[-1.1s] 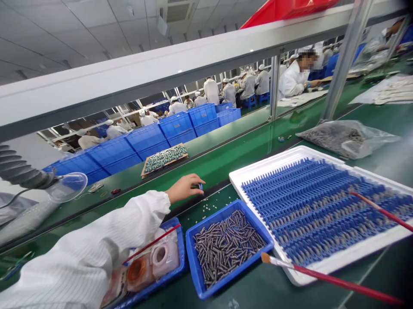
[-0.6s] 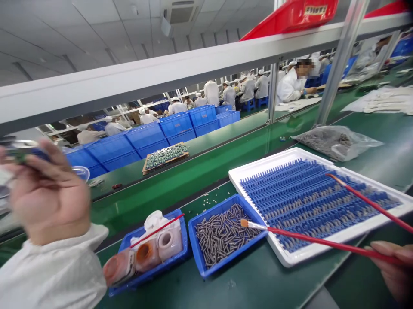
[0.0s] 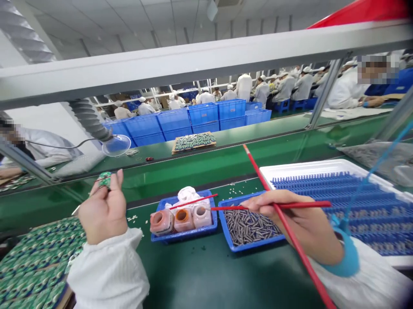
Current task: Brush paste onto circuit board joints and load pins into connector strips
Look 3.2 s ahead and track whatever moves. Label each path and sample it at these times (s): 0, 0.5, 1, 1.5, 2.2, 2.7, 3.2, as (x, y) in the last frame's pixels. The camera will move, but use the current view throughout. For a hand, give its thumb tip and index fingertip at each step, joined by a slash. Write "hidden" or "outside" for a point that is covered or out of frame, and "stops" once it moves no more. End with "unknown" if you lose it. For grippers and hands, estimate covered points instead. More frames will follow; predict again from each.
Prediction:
green circuit board with blue housing and wires: (105, 179) (100, 166) (31, 188) (43, 189) (62, 181) (83, 176) (93, 176)
red brush with wide tip: (271, 206) (201, 196) (205, 193) (226, 207) (251, 233) (251, 221) (251, 210)
red brush with narrow tip: (285, 223) (205, 213) (216, 216) (227, 213) (246, 214) (251, 212) (257, 211)
left hand: (111, 181)/(97, 179) (104, 170)/(94, 162) (20, 192)/(4, 179) outside/(19, 186) (56, 185)/(55, 169) (80, 180)/(78, 165) (91, 178)/(90, 163)
right hand: (265, 204)/(257, 207) (202, 199)/(193, 206) (201, 192)/(196, 200) (215, 207)/(214, 209) (253, 244)/(239, 249) unknown

